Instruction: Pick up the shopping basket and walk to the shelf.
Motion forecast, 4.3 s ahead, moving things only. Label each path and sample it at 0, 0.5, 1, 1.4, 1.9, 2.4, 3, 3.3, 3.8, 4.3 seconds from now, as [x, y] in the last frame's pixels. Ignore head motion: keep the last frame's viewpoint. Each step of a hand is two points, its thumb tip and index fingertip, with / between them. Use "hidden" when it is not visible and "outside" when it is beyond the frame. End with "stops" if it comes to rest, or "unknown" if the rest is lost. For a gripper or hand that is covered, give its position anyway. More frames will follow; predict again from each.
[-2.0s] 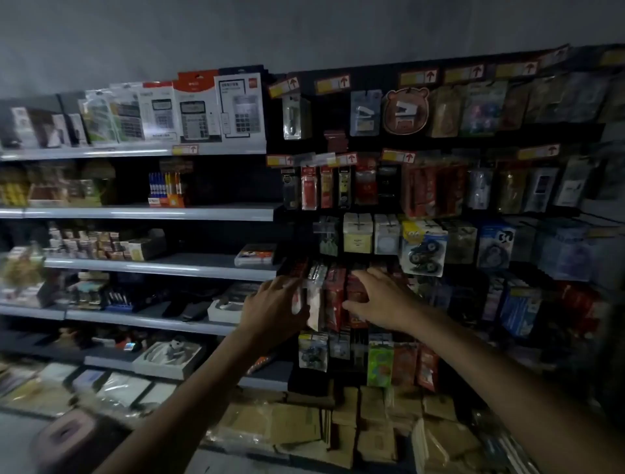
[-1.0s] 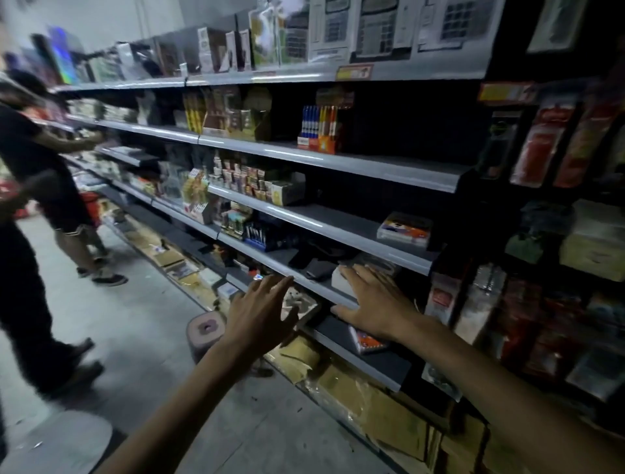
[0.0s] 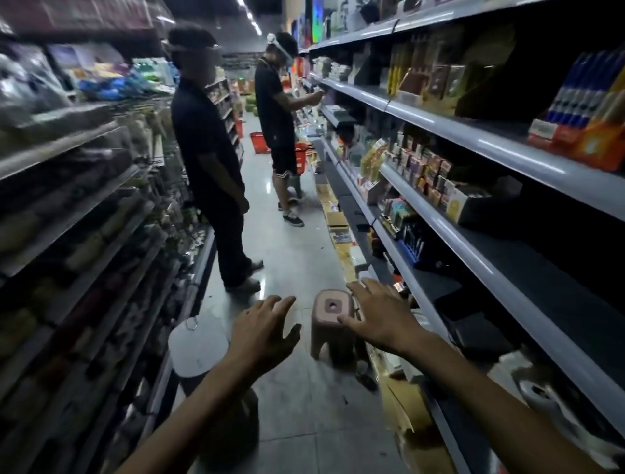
left hand: [301, 323]/[293, 291] [249, 270]/[244, 259] [236, 248]/[230, 245] [243, 226]/[237, 221] [230, 206]/[224, 203] [204, 192]/[199, 192] [215, 164]/[211, 167] [217, 156]/[214, 157] [214, 146]/[212, 149] [220, 136]/[219, 138]
right hand: [339, 316]/[347, 283] [286, 266]/[294, 249] [271, 250]/[276, 237] [272, 226]/[276, 219] [257, 206]/[259, 202] [233, 190]/[236, 188] [229, 166]/[233, 165] [230, 157]/[233, 157] [232, 149]/[235, 149] [238, 140]/[242, 140]

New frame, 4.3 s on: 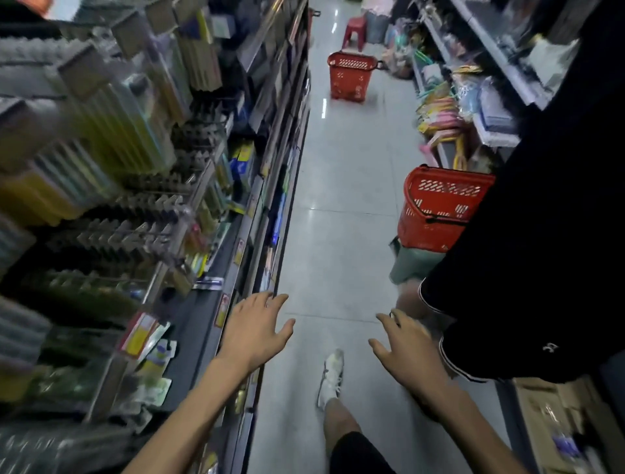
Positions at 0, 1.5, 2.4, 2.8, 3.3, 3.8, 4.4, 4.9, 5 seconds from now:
left hand: [292, 319]/[283, 295] [318, 94]/[314, 91] [332, 45]/[329, 45] [326, 32]/[324, 33] [333, 17]/[331, 18] [338, 7]/[337, 10] [338, 18]/[336, 20] [337, 44]/[334, 46] [336, 50]/[332, 50]
right hand: [372, 340]/[380, 317] [356, 107]/[364, 106] [363, 50]/[367, 51] [356, 32]/[360, 33] [362, 21]/[366, 23] [366, 12]/[368, 14] [366, 18]/[368, 21] [370, 45]/[371, 46] [368, 49]/[371, 51]

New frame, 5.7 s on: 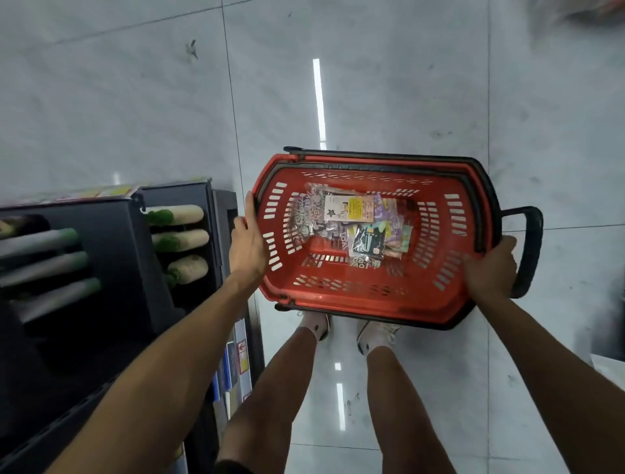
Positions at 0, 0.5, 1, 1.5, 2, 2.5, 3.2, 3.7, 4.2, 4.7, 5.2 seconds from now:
red shopping basket: [374, 237] [377, 262] [454, 264] outside outside outside outside outside outside outside outside
left hand: [272, 230]/[248, 194] [254, 251]/[231, 192] unknown
right hand: [461, 250]/[491, 246] [537, 278]/[569, 287] unknown

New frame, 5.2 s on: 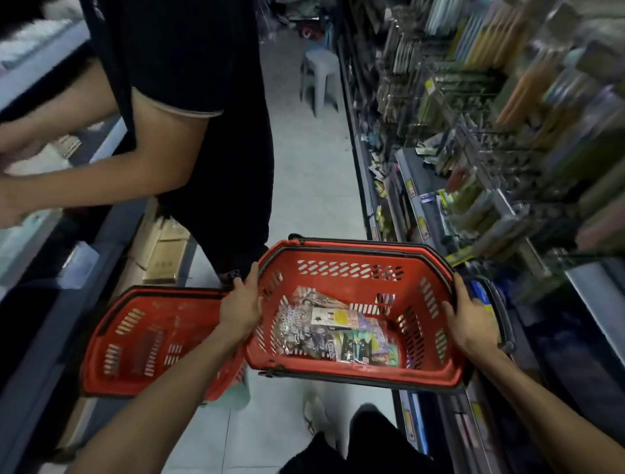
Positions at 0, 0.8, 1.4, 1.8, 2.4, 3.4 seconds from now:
red shopping basket: [356, 313] [352, 192] [332, 123] [327, 89] [331, 55] [309, 7]
left hand: [260, 295]/[252, 260] [284, 187]/[278, 163] [280, 118]/[274, 102] [280, 86]/[273, 69] [292, 50]/[286, 37] [277, 6]/outside
right hand: [445, 302]/[461, 274] [416, 184]/[425, 167] [385, 117]/[393, 103] [374, 84]/[382, 72] [370, 51]/[375, 42] [339, 2]/outside

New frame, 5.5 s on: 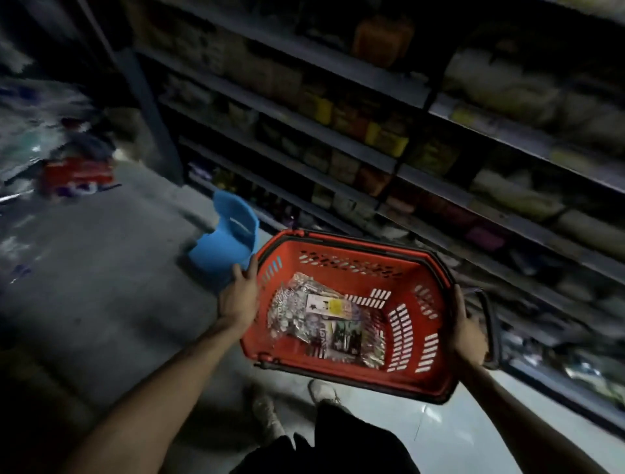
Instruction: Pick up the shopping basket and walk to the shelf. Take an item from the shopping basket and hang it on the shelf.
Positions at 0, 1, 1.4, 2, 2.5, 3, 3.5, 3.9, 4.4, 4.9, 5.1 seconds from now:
red shopping basket: [350, 315] [386, 320] [392, 306] [389, 283] [399, 283] [405, 286] [409, 283] [401, 284] [414, 278] [416, 275] [422, 274]
left hand: [253, 289]/[252, 258] [356, 233]/[356, 222] [392, 217]/[397, 209] [386, 211]/[400, 201] [358, 231]/[368, 222] [361, 282]/[354, 248] [356, 296]/[348, 260] [361, 291]/[349, 271] [371, 273]/[364, 253] [366, 283]/[368, 259] [359, 289]/[365, 271]
right hand: [442, 317]/[458, 282] [451, 393]/[467, 415] [418, 375]/[419, 394] [410, 340]/[411, 357] [404, 337]/[402, 361] [402, 332]/[400, 360] [460, 351]/[461, 358] [452, 318]/[464, 327] [461, 311]/[470, 320] [434, 329]/[461, 317] [405, 335]/[423, 320]

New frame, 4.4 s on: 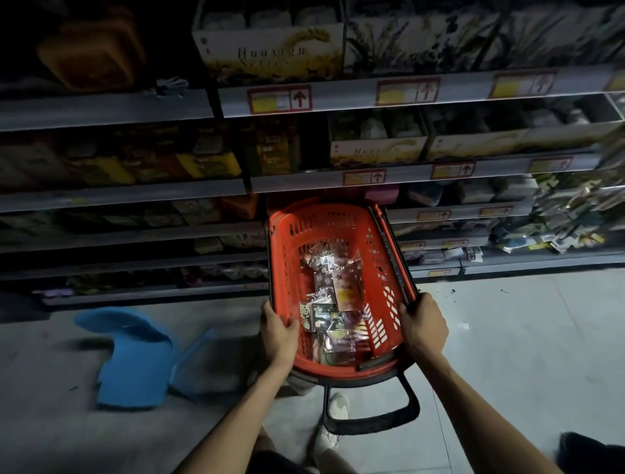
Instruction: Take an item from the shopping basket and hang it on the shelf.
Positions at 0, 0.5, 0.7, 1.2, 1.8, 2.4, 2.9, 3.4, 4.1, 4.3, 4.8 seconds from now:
red shopping basket: [340, 291] [338, 292] [343, 288] [330, 287] stops
clear packet with white card and yellow label: [346, 290] [346, 290] [346, 290] [346, 290] [346, 290] [346, 290] [346, 290] [341, 294] [343, 291] [317, 290] [320, 257]
left hand: [293, 321]/[273, 302] [291, 344]/[278, 313] [288, 357]/[282, 330] [271, 320]/[281, 300] [287, 297]/[281, 291] [299, 269]/[297, 269] [308, 267]/[310, 266] [307, 266]/[309, 265] [306, 276]/[324, 245] [304, 281]/[334, 259] [307, 256]/[311, 253]
right hand: [401, 304]/[413, 308] [386, 348]/[404, 318] [362, 378]/[370, 347] [309, 381]/[327, 355] [307, 349]/[322, 340] [317, 321]/[324, 314] [334, 319]/[353, 295] [331, 318]/[345, 304] [338, 298]/[342, 294] [331, 278]/[333, 282] [332, 316]/[338, 324]

